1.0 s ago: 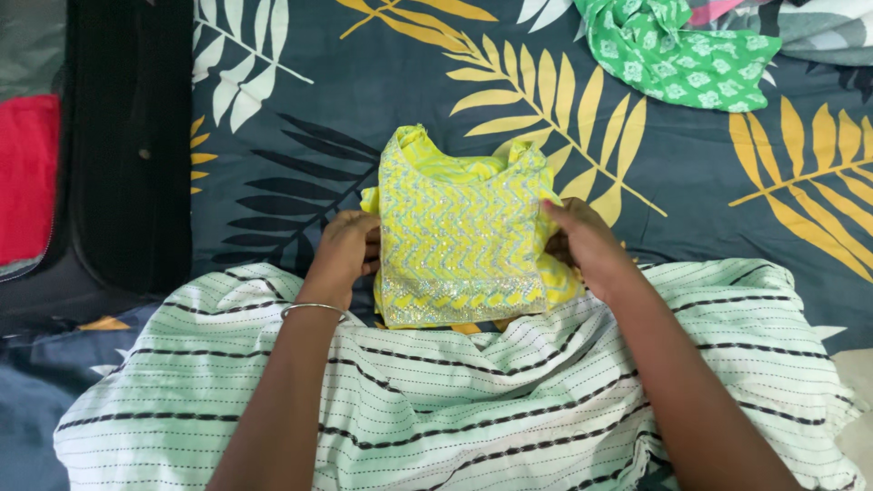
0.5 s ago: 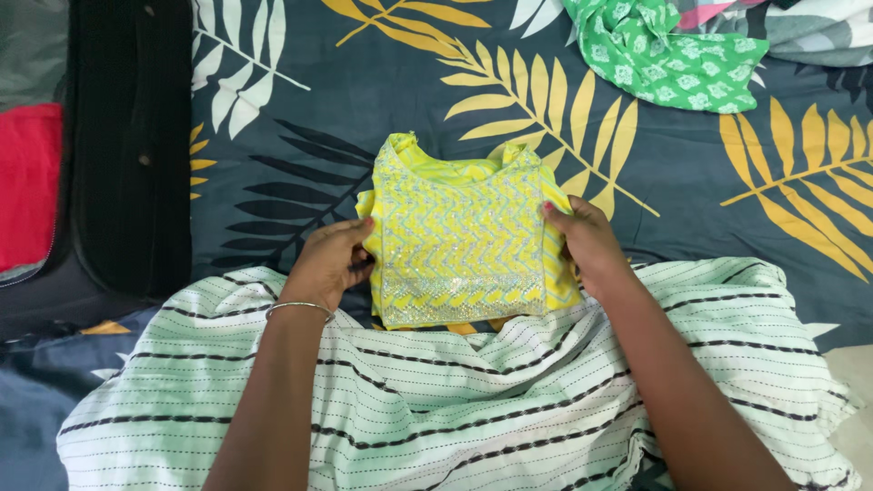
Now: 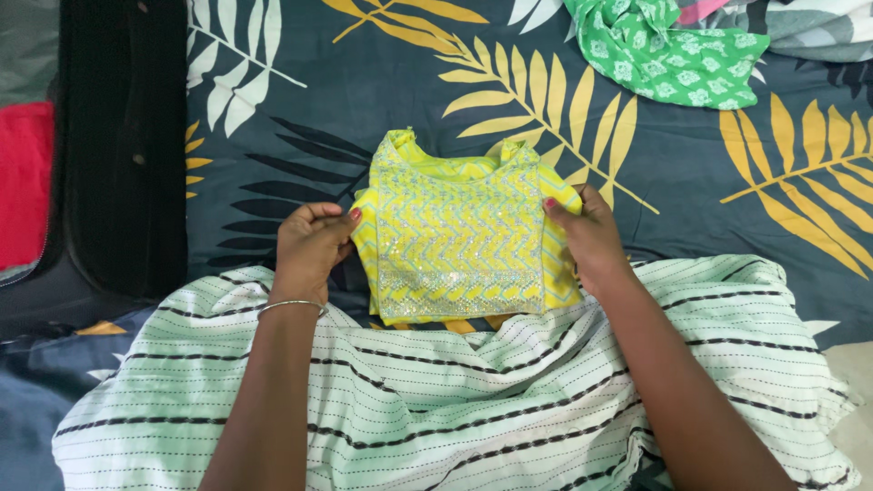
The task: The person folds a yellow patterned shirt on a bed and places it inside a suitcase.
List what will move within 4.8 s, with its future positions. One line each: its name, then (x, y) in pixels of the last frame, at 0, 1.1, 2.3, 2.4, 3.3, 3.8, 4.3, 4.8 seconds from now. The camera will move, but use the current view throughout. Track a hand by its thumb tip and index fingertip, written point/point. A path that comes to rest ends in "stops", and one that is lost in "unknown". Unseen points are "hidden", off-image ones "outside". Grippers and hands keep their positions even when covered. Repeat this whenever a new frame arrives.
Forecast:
yellow patterned shirt: (461, 235) (461, 233) (460, 235) (459, 236) (460, 236) (458, 237) (459, 238) (433, 238)
left hand: (357, 212)/(343, 210) (386, 270)/(376, 248) (378, 307)/(381, 272) (361, 315)/(353, 288) (392, 231)/(357, 212) (400, 241)/(390, 241) (408, 230)/(390, 218) (425, 238)/(399, 200)
right hand: (547, 201)/(551, 197) (541, 212)/(541, 209) (538, 211)/(540, 215) (541, 208)/(549, 212) (536, 216)/(565, 186) (517, 240)/(521, 222) (513, 235)/(533, 200) (417, 229)/(441, 200)

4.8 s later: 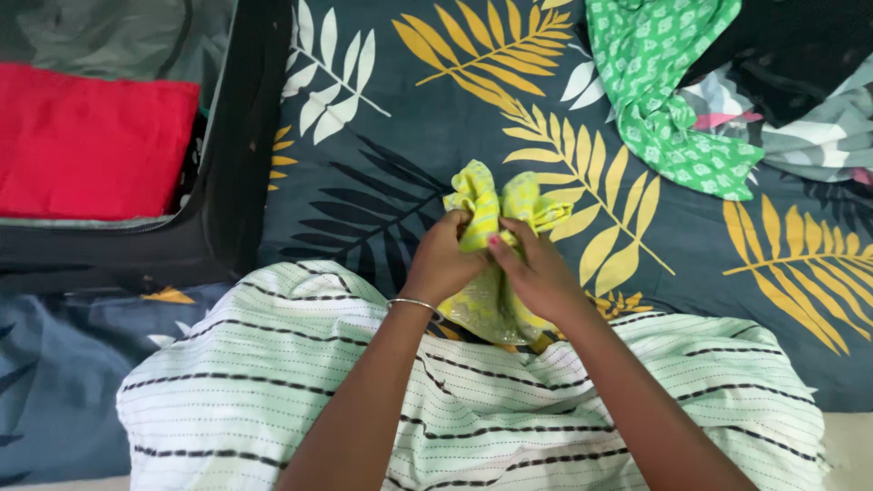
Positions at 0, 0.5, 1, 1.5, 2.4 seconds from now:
yellow patterned shirt: (499, 254) (488, 246) (381, 128) (55, 32) outside
left hand: (493, 252)/(470, 216) (504, 270)/(496, 206) (357, 149)/(381, 121) (62, 209)/(84, 176) (15, 203)/outside
right hand: (494, 242)/(507, 222) (485, 247)/(494, 221) (415, 147)/(405, 116) (123, 50)/outside (69, 48)/(34, 12)

